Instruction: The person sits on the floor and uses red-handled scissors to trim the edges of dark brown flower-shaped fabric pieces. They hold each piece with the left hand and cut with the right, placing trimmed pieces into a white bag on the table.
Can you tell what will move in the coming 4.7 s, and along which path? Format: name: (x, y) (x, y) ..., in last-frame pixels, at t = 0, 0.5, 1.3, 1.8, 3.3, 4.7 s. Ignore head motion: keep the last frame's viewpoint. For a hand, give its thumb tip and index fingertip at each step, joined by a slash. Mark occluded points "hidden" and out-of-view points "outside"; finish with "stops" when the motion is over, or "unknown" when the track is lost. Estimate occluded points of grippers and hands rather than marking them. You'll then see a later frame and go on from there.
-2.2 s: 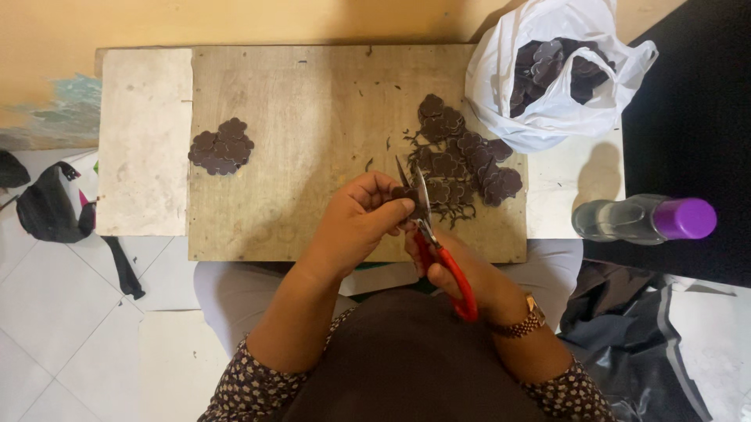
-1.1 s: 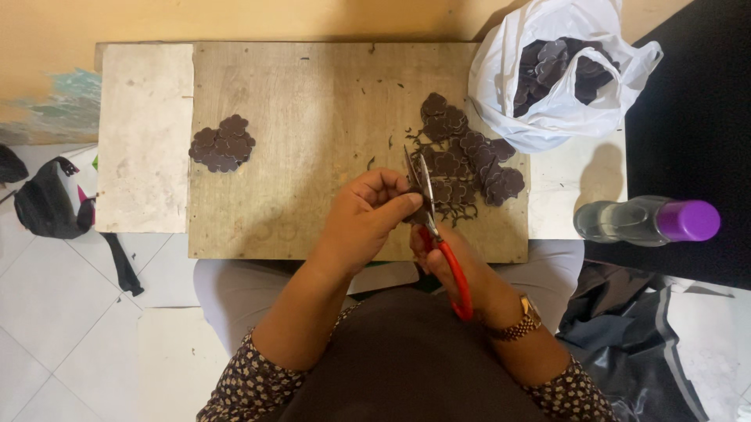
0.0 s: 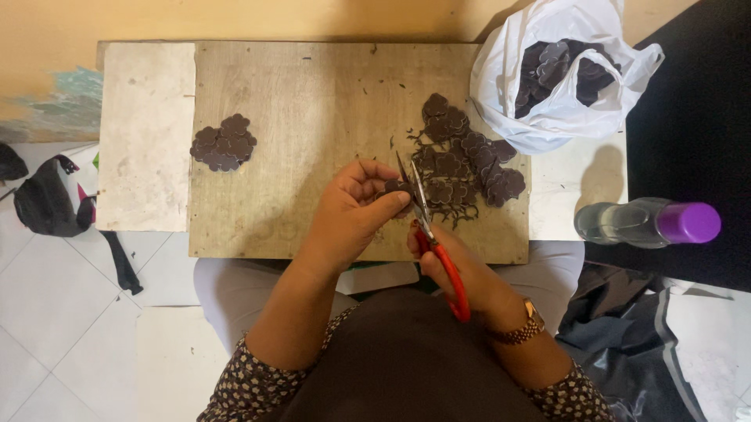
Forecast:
dark brown flower-shaped fabric piece: (399, 195) (401, 197) (392, 192) (394, 192) (385, 200) (386, 199)
left hand: (402, 194)/(400, 178) (406, 196)/(397, 181) (396, 191)/(400, 183) (398, 198)/(385, 160) (391, 204)/(375, 168) (392, 209)/(377, 173)
right hand: (422, 256)/(411, 249) (420, 253)/(415, 250) (429, 244)/(421, 252) (418, 266)/(416, 261) (420, 263)/(428, 263) (422, 268)/(422, 266)

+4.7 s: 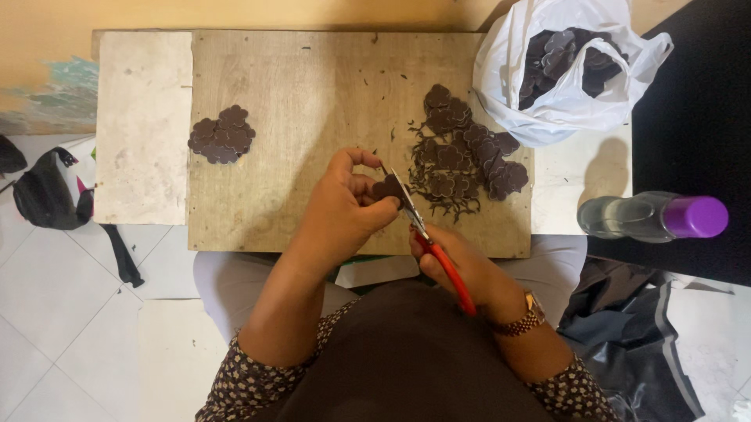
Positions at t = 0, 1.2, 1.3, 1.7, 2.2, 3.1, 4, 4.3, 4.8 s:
red-handled scissors: (426, 240) (426, 236) (426, 234) (428, 236) (432, 234) (431, 238) (467, 202) (482, 194) (491, 196)
dark brown flower-shaped fabric piece: (387, 192) (394, 192) (398, 193) (401, 198) (407, 200) (408, 212) (407, 189) (406, 185) (271, 159)
left hand: (393, 203)/(378, 166) (396, 192)/(390, 176) (400, 195)/(394, 183) (403, 200)/(400, 198) (411, 200)/(409, 195) (408, 204)/(406, 203) (404, 190)/(406, 177) (399, 193)/(414, 165) (280, 141)/(253, 120)
right hand: (423, 262)/(423, 260) (427, 263)/(422, 254) (427, 264)/(418, 254) (432, 266)/(414, 252) (435, 263)/(416, 248) (434, 269)/(421, 254) (452, 207)/(443, 221) (461, 188)/(458, 208) (464, 180)/(463, 197)

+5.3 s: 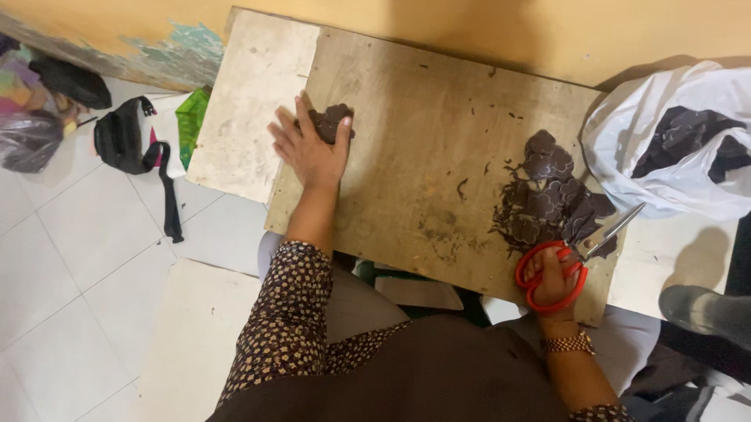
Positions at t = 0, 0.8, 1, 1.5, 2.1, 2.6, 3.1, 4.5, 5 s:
red-handled scissors: (575, 253) (568, 259) (565, 259) (565, 258) (560, 258) (571, 240) (616, 218) (626, 244) (603, 240)
dark brown flower-shaped fabric piece: hidden hidden hidden hidden (541, 166) (506, 180) (505, 226) (518, 218) (502, 220)
left hand: (360, 106)/(289, 72) (387, 121)/(320, 87) (442, 166)/(404, 124) (563, 167)/(561, 129) (535, 165)/(531, 146) (481, 184)/(482, 152) (487, 228)/(488, 239) (452, 188)/(460, 152) (492, 218)/(499, 208)
right hand: (548, 233)/(547, 242) (538, 243)/(524, 263) (536, 241)/(522, 262) (533, 234)/(524, 253) (528, 239)/(520, 251) (534, 226)/(521, 238) (547, 229)/(553, 234) (548, 235)/(569, 244) (528, 248)/(548, 248)

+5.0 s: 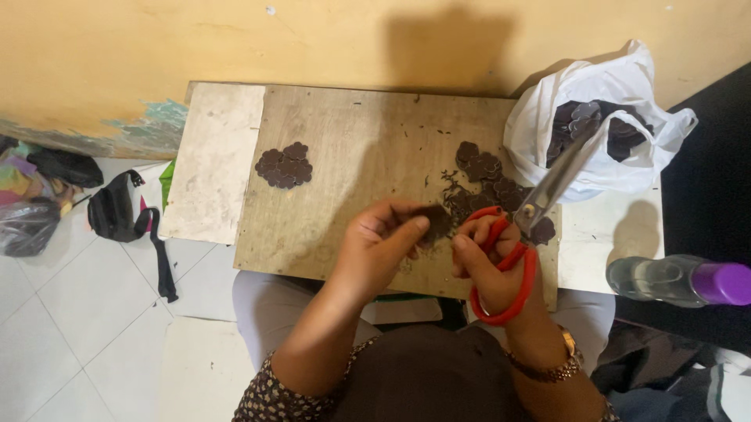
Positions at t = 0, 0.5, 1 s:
red-handled scissors: (520, 225) (447, 255) (450, 258)
dark brown flower-shaped fabric piece: (432, 223) (422, 200) (428, 202)
left hand: (422, 222)/(428, 212) (417, 210)/(417, 197) (426, 215)/(417, 194)
right hand: (459, 243)/(477, 240) (424, 291)/(426, 265) (428, 296)/(428, 266)

